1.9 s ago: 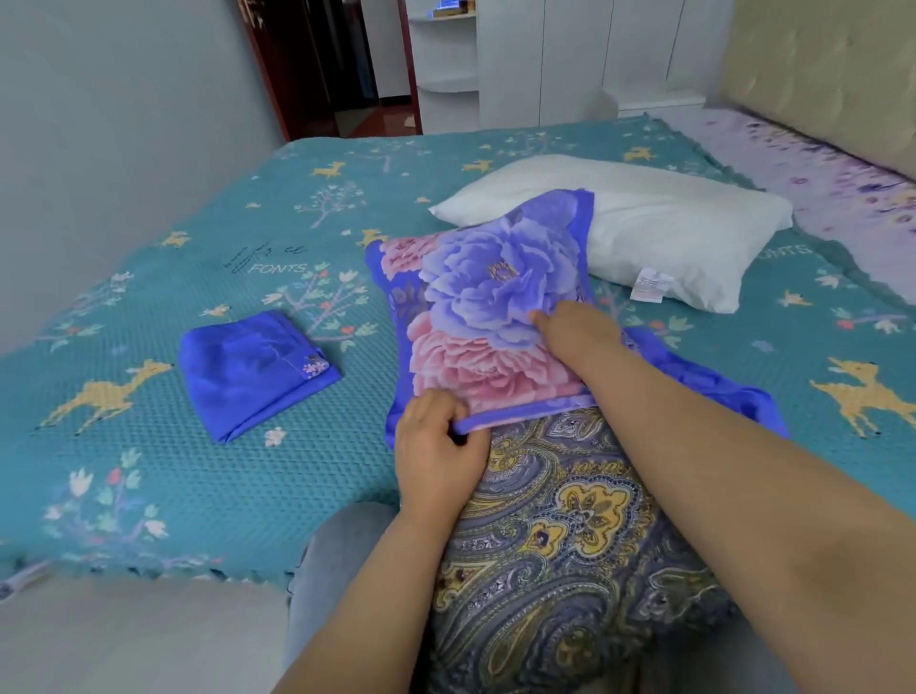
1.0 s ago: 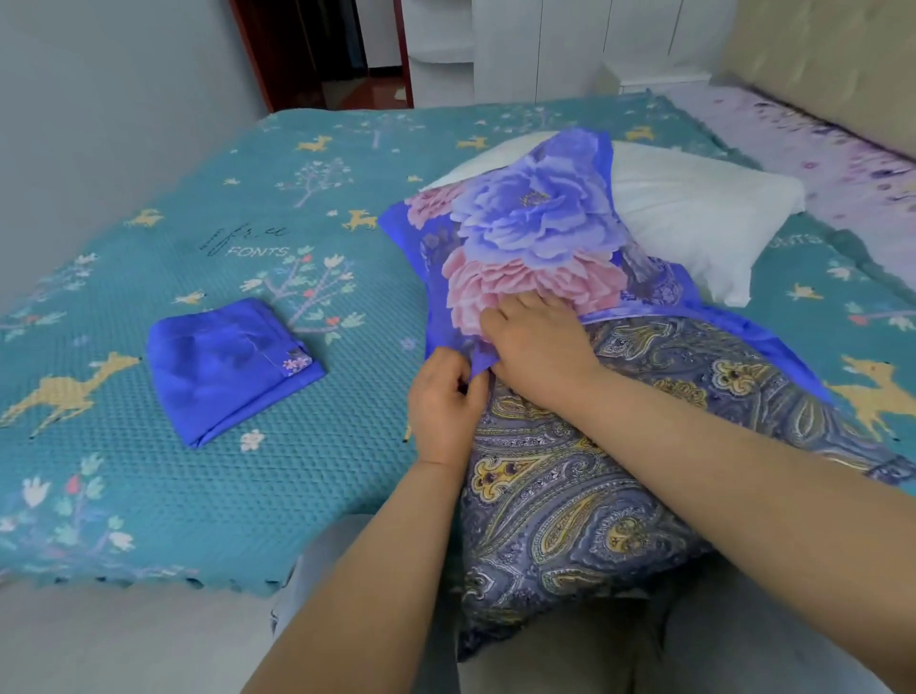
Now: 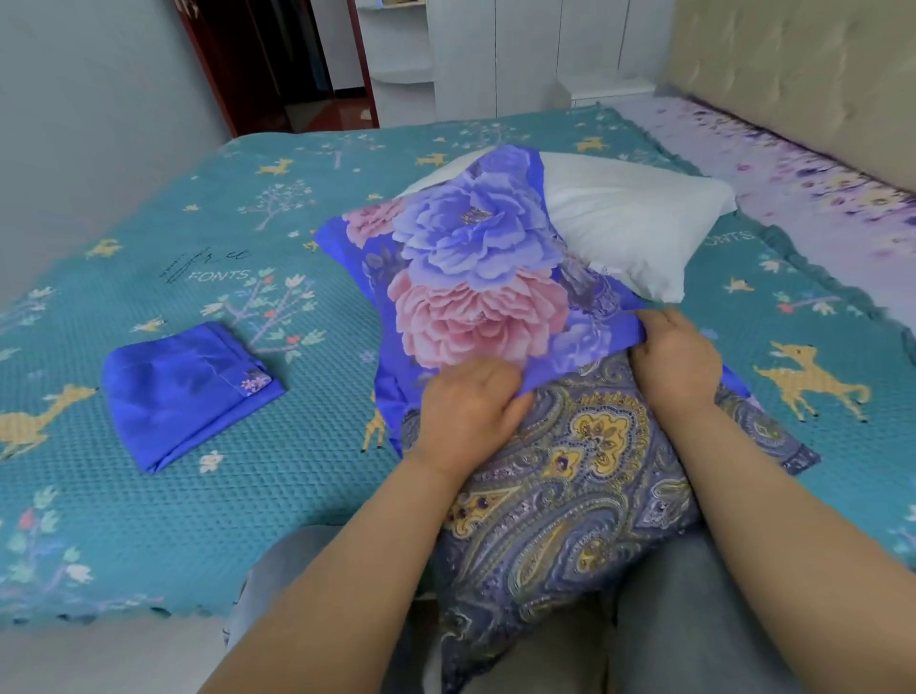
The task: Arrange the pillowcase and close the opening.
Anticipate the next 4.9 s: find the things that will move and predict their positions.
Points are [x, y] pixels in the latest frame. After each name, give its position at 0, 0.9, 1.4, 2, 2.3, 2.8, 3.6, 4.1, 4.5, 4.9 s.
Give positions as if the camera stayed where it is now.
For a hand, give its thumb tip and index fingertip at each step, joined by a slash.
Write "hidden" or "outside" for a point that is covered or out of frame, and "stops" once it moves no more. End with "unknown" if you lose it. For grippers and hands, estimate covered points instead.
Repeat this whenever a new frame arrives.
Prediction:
blue floral pillowcase: [479, 279] [493, 237] [458, 326] [475, 314] [423, 296] [428, 275] [445, 291] [636, 274] [613, 277] [489, 249]
paisley pillow with brown underside: [572, 472] [568, 423] [590, 449] [663, 380] [476, 435] [532, 410] [572, 434] [519, 447] [470, 433] [478, 421]
left hand: [525, 379]/[499, 393] [491, 397]/[439, 329] [376, 286]/[368, 295] [428, 344]/[409, 305] [334, 350]/[326, 333] [438, 341]/[438, 320] [531, 428]/[491, 357] [482, 328]/[501, 280] [456, 345]/[465, 329] [435, 362]/[441, 347]
right hand: [641, 328]/[638, 310] [621, 232]/[645, 241] [443, 283]/[470, 250] [539, 324]/[568, 313] [505, 380]/[485, 308] [558, 313]/[546, 304] [560, 321]/[546, 308] [542, 466]/[582, 447] [488, 475]/[533, 364] [551, 405]/[539, 332]

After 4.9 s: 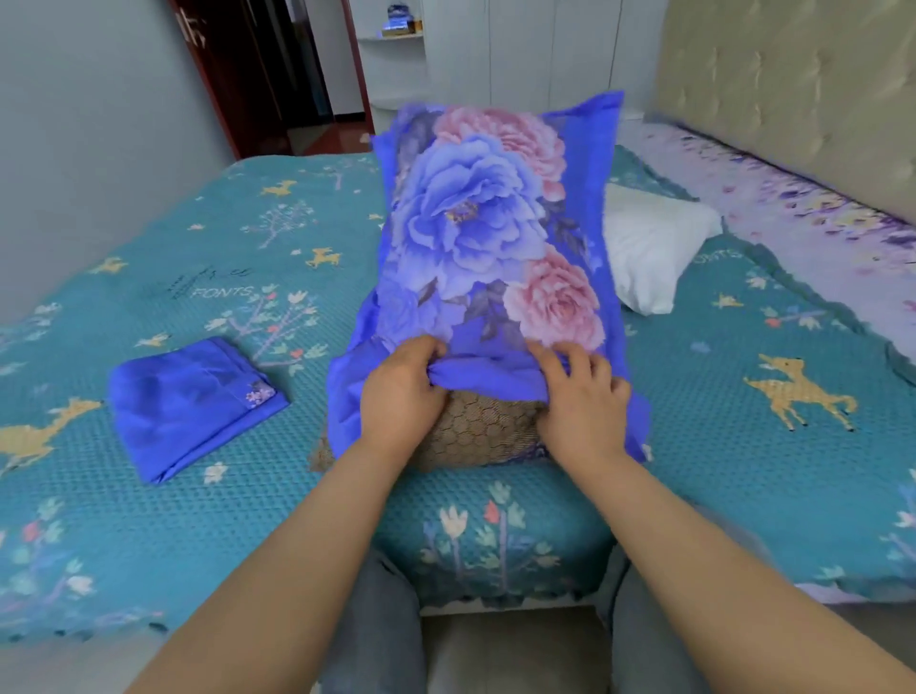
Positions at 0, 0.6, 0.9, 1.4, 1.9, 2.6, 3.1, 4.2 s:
blue floral pillowcase: [490, 265] [446, 317] [463, 331] [476, 344] [480, 340] [468, 338] [376, 314] [438, 277]
paisley pillow with brown underside: [479, 429] [493, 453] [524, 485] hidden hidden hidden [482, 397] [457, 407]
left hand: [438, 372]/[444, 358] [369, 465]/[373, 457] [329, 470]/[339, 471] [328, 489]/[341, 483] [483, 424]/[462, 351] [380, 448]/[332, 397] [527, 458]/[539, 460] [341, 378]/[318, 364]
right hand: [549, 414]/[537, 344] [564, 392]/[548, 381] [619, 457]/[599, 452] [597, 500]/[580, 502] [513, 354]/[516, 336] [526, 402]/[527, 390] [350, 275]/[340, 213] [545, 352]/[539, 354]

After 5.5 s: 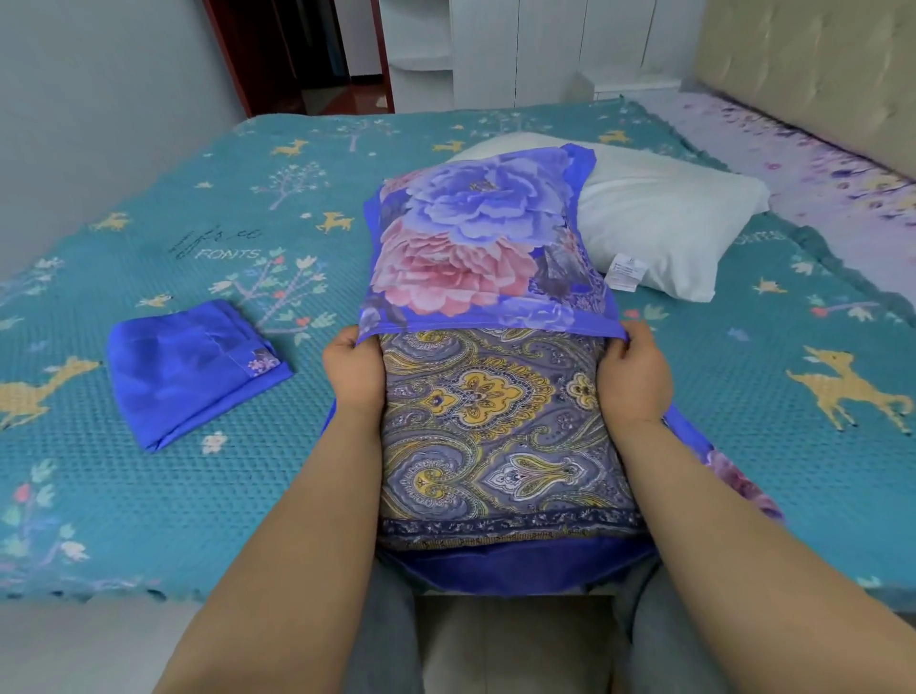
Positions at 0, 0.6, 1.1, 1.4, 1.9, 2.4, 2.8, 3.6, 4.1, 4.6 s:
blue floral pillowcase: [487, 272] [473, 271] [465, 278] [455, 287] [487, 290] [490, 300] [490, 300] [490, 300] [490, 300] [507, 300]
paisley pillow with brown underside: [494, 422] [502, 462] [512, 483] [524, 471] [502, 447] [515, 459] [539, 455] [553, 435] [541, 446] [551, 441]
left hand: [370, 324]/[370, 350] [391, 358]/[385, 357] [460, 377]/[422, 420] [447, 393]/[413, 430] [338, 385]/[339, 394] [366, 433]/[331, 413] [395, 416]/[385, 354] [538, 355]/[520, 325] [531, 350]/[497, 341] [517, 361]/[517, 346]
right hand: [621, 336]/[620, 331] [476, 355]/[459, 343] [513, 383]/[525, 384] [619, 353]/[622, 359] [632, 381]/[621, 358] [394, 529]/[404, 406] [391, 578]/[452, 438] [521, 407]/[559, 364] [528, 397]/[537, 338] [529, 388]/[539, 337]

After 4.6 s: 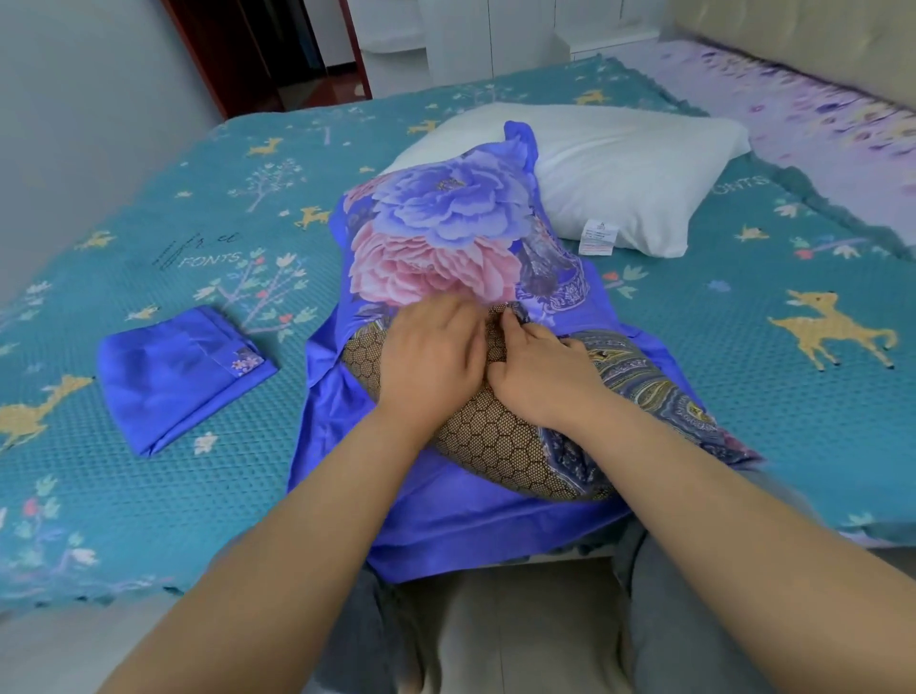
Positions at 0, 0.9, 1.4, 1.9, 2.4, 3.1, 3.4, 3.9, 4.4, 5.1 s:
blue floral pillowcase: [465, 272] [422, 276] [422, 276] [422, 276] [422, 276] [422, 276] [438, 415] [442, 406] [442, 398] [446, 388]
paisley pillow with brown underside: [522, 408] [520, 379] [457, 388] [445, 387] [452, 387] [440, 331] [441, 306] [443, 295] [451, 288] [465, 303]
left hand: [479, 331]/[480, 317] [526, 346]/[492, 317] [475, 393]/[472, 363] [412, 361]/[411, 319] [443, 496]/[436, 352] [434, 359]/[415, 305] [427, 317]/[425, 280] [435, 302]/[433, 269] [444, 298]/[447, 268] [463, 321]/[454, 280]
right hand: [497, 358]/[506, 307] [638, 379]/[637, 306] [451, 313]/[428, 299] [422, 325]/[419, 329] [423, 338]/[441, 332] [506, 259]/[502, 254] [442, 416]/[456, 378] [476, 378]/[486, 369] [479, 457]/[512, 411] [491, 411]/[535, 382]

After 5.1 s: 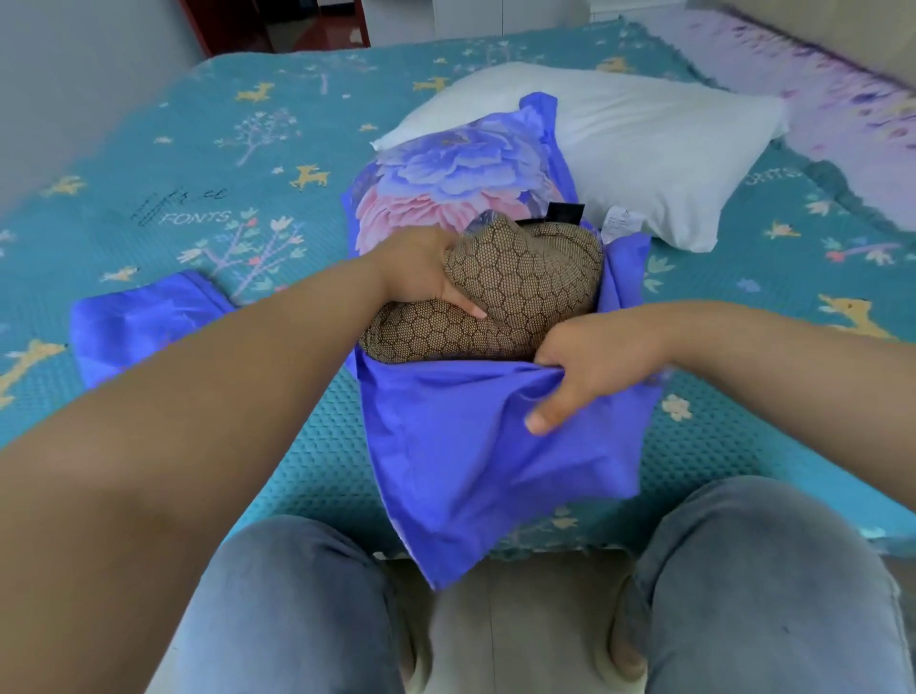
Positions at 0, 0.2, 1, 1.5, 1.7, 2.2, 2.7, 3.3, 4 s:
blue floral pillowcase: [479, 393] [475, 354] [479, 301] [494, 302] [494, 299] [484, 312] [477, 311] [450, 323] [459, 332]
paisley pillow with brown underside: [494, 293] [474, 274] [494, 274] [389, 336] [375, 337] [453, 325] hidden hidden hidden
left hand: [495, 316]/[478, 265] [481, 312]/[468, 265] [505, 327]/[481, 338] [501, 318]/[503, 301] [505, 318]/[487, 329] [467, 353]/[435, 375] [386, 295]/[360, 309] [329, 266]/[316, 270] [369, 298]/[362, 277]
right hand: [525, 420]/[574, 390] [504, 337]/[526, 325] [507, 293]/[532, 284] [564, 324]/[571, 299] [537, 282]/[544, 259] [530, 318]/[551, 319] [551, 301]/[561, 286] [556, 325]/[592, 315] [610, 310]/[621, 310]

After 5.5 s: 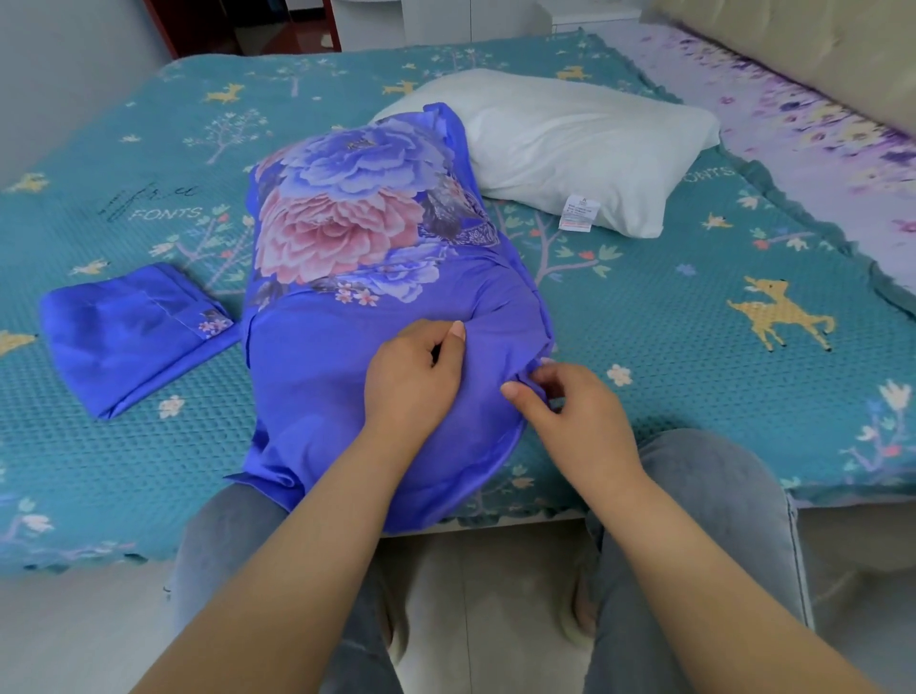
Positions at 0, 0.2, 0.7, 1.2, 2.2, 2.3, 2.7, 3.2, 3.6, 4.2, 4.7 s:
blue floral pillowcase: [386, 308] [387, 306] [369, 306] [365, 307] [360, 307] [360, 311] [389, 312] [396, 309] [416, 300] [449, 285] [448, 273]
left hand: [455, 325]/[461, 354] [450, 327]/[441, 367] [402, 324]/[395, 368] [380, 318]/[381, 354] [371, 329]/[374, 362] [376, 332]/[382, 362] [430, 341]/[423, 350] [425, 332]/[420, 347] [397, 313]/[386, 299] [451, 377]/[435, 341] [451, 377]/[438, 347]
right hand: [509, 383]/[529, 384] [517, 375]/[526, 392] [469, 401]/[449, 367] [455, 438]/[436, 381] [396, 452]/[414, 369] [411, 457]/[439, 384] [591, 421]/[630, 413] [513, 396]/[530, 369] [553, 355]/[547, 345] [574, 287]/[589, 262] [473, 387]/[488, 374]

